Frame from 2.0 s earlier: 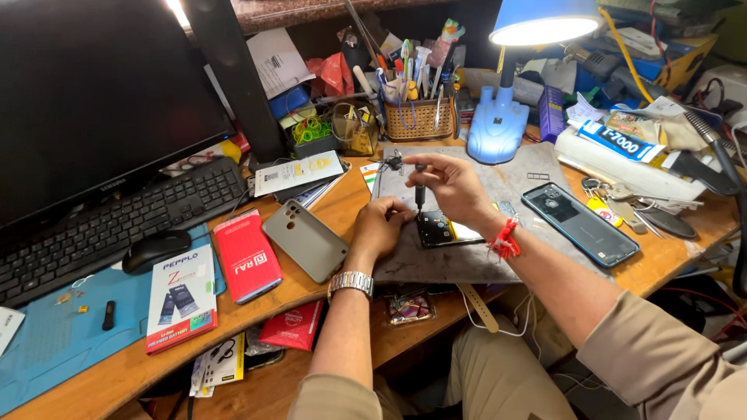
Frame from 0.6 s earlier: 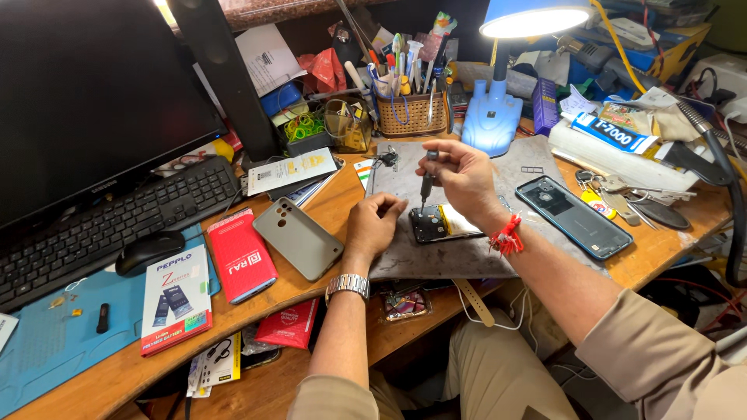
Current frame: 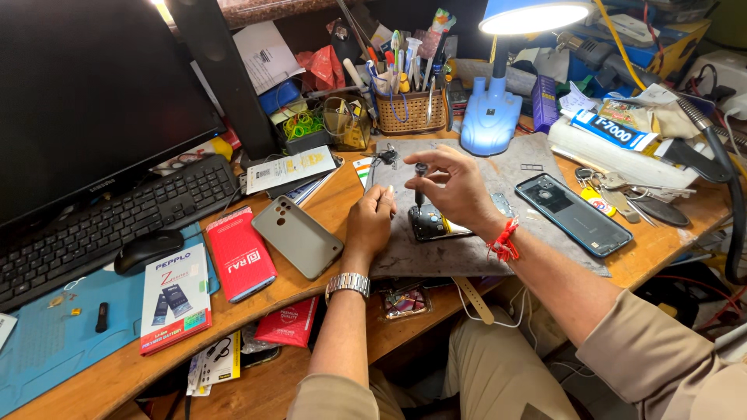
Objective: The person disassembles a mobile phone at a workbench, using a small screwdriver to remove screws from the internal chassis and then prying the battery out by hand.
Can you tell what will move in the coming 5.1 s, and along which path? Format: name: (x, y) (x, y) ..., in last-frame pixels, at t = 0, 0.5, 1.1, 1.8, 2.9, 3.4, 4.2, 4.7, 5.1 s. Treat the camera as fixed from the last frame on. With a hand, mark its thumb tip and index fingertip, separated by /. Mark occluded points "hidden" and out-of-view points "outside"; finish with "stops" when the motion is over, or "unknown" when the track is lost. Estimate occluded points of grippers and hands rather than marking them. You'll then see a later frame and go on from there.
left hand: (390, 189)/(390, 209) (400, 194)/(395, 204) (407, 208)/(407, 207) (410, 208)/(407, 206) (406, 203)/(404, 202) stops
right hand: (410, 185)/(408, 164) (415, 183)/(407, 164) (414, 173)/(403, 156) (410, 177)/(406, 158) (424, 169)/(421, 152) (413, 187)/(406, 170) (413, 189)/(401, 172) (414, 187)/(406, 167) (417, 190)/(409, 170)

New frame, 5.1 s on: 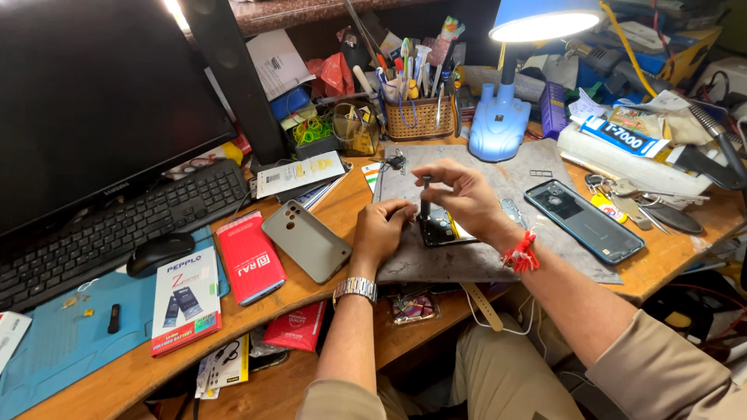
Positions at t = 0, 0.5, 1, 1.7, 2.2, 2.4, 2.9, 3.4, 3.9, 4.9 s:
small precision screwdriver: (425, 203) (435, 178) (442, 176) (434, 208) (426, 222) (427, 219) (428, 211) (430, 212) (441, 185) (517, 167)
left hand: (413, 207)/(414, 207) (416, 212)/(417, 211) (417, 211)/(415, 208) (413, 208)/(412, 204) (415, 209)/(414, 204) (418, 209)/(414, 207) (418, 215)/(418, 211) (420, 215)/(419, 211) (421, 215)/(423, 213) (416, 189)/(411, 187)
right hand: (426, 193)/(417, 173) (439, 162)/(436, 135) (445, 162)/(444, 143) (432, 198)/(426, 180) (421, 215)/(412, 197) (429, 206)/(411, 196) (427, 199)/(415, 182) (425, 202)/(418, 182) (446, 169)/(444, 138) (514, 174)/(513, 164)

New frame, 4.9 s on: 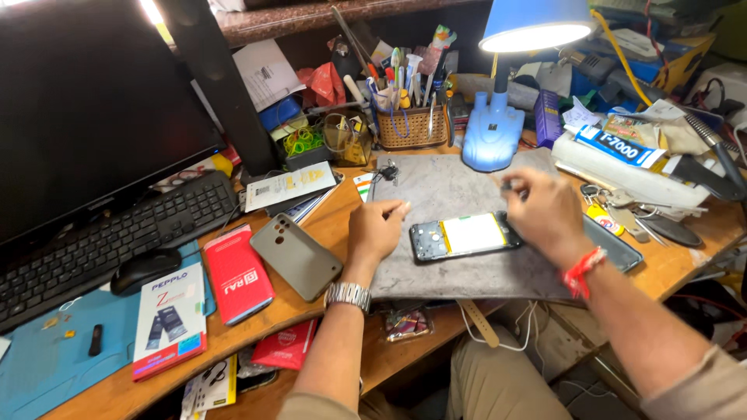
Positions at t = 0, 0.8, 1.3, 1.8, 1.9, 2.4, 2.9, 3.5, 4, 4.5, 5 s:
small precision screwdriver: (509, 187) (529, 184) (544, 189) hidden hidden hidden (530, 248) stops
opened phone chassis: (466, 236) (466, 236) (466, 236) (460, 236) (460, 238) (437, 223) (444, 231) stops
yellow-edged phone battery: (473, 233) (473, 233) (473, 233) (468, 234) (468, 236) (443, 226) (449, 238) stops
dark motherboard cover plate: (427, 240) (427, 240) (427, 240) (429, 241) (430, 243) (419, 197) (431, 198) (425, 199) (422, 207) (485, 213) (489, 209)
left hand: (408, 206)/(404, 204) (409, 156)/(407, 157) (426, 155)/(425, 155) (410, 224)/(399, 206) (406, 223)/(391, 205) (387, 201)/(439, 190) (381, 198)/(439, 186) (384, 202)/(430, 184) (384, 206)/(433, 188) (371, 207)/(437, 191) (378, 206)/(436, 192)
right hand: (507, 192)/(505, 182) (513, 207)/(511, 193) (522, 204)/(521, 193) (472, 266)/(455, 199) (475, 262)/(452, 201) (438, 238)/(459, 196) (429, 213)/(413, 192) (426, 213)/(407, 192) (428, 207)/(404, 193) (488, 201)/(476, 192) (452, 211)/(449, 203)

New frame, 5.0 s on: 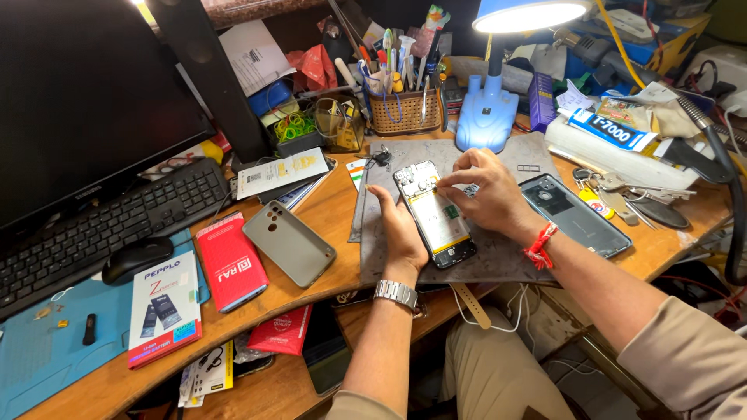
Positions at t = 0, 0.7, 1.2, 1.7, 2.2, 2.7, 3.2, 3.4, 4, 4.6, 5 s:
opened phone chassis: (434, 215) (436, 215) (434, 214) (432, 214) (427, 214) (427, 216) (425, 214) (427, 214) (418, 203) (457, 232) (448, 218)
yellow-edged phone battery: (438, 220) (441, 221) (438, 220) (434, 219) (431, 220) (430, 222) (429, 222) (430, 221) (426, 211) (465, 222) (448, 207)
left hand: (369, 190)/(427, 176) (371, 188)/(433, 175) (371, 186)/(444, 180) (376, 189)/(437, 177) (378, 188)/(437, 187) (374, 189)/(434, 184) (382, 182)/(437, 187) (382, 181)/(436, 186) (362, 192)/(411, 169) (463, 207)/(479, 200) (437, 183)/(466, 186)
right hand: (443, 195)/(441, 186) (439, 188)/(441, 183) (451, 218)/(455, 211) (447, 213)/(458, 212) (451, 210)/(459, 205) (437, 211)/(460, 208) (444, 203)/(457, 212) (446, 203)/(459, 212) (443, 207)/(455, 190) (472, 204)/(449, 193) (464, 183)/(474, 170)

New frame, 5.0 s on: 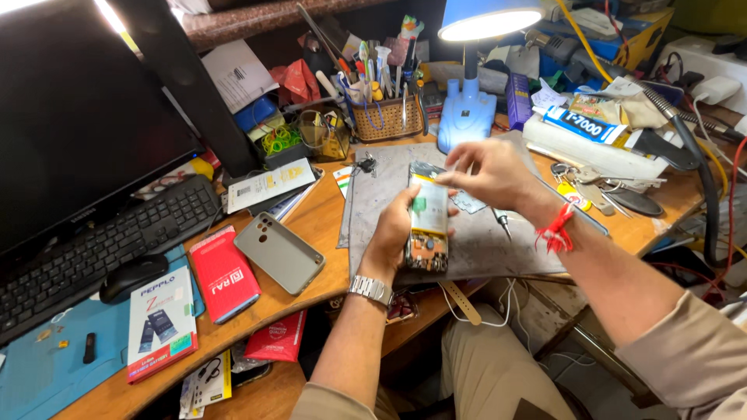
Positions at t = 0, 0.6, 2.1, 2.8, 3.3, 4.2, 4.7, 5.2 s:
opened phone chassis: (428, 217) (417, 219) (410, 220) (416, 224) (420, 225) (402, 243) (402, 236) (405, 231)
yellow-edged phone battery: (428, 207) (418, 209) (405, 209) hidden hidden (418, 210) (478, 198) (517, 231)
left hand: (414, 184)/(443, 186) (401, 184)/(408, 165) (393, 193)/(390, 167) (410, 194)/(396, 179) (412, 196)/(396, 179) (378, 201)/(387, 190) (371, 197)/(380, 186) (370, 196)/(380, 186)
right hand: (439, 183)/(449, 169) (409, 196)/(416, 212) (390, 204)/(403, 202) (416, 199)/(430, 219) (418, 201)/(429, 219) (424, 194)/(440, 191) (488, 195)/(475, 189) (514, 235)/(520, 203)

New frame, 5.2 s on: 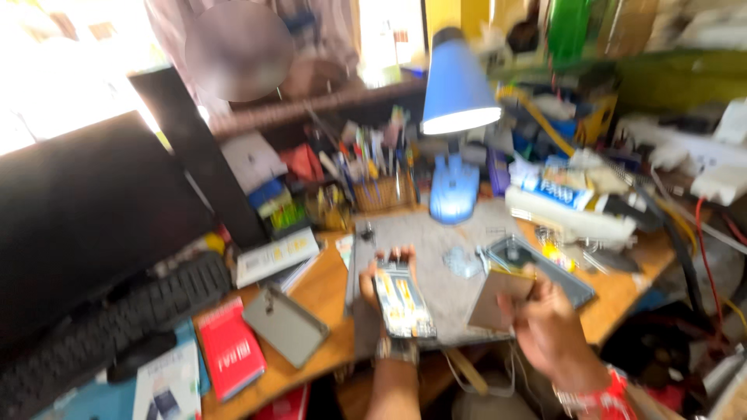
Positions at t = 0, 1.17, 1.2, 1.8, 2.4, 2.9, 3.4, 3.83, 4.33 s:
opened phone chassis: (403, 297) (387, 299) (388, 301) (398, 308) (401, 309) (394, 316) (411, 287) (411, 303) (411, 300)
yellow-edged phone battery: (502, 300) (593, 259) (598, 262) (575, 275) (558, 286) stops
left hand: (369, 265)/(378, 255) (360, 259)/(368, 249) (362, 262)/(370, 251) (371, 270)/(379, 260) (374, 270)/(384, 258) (375, 269)/(404, 252) (329, 274)/(365, 260) (369, 306)/(370, 288) (370, 312)/(368, 286)
right hand: (506, 301)/(508, 270) (587, 261)/(591, 249) (594, 264)/(598, 253) (611, 292)/(601, 279) (466, 319)/(415, 277) (420, 313)/(363, 307) (421, 317)/(412, 268) (415, 328)/(415, 278) (417, 349)/(398, 288)

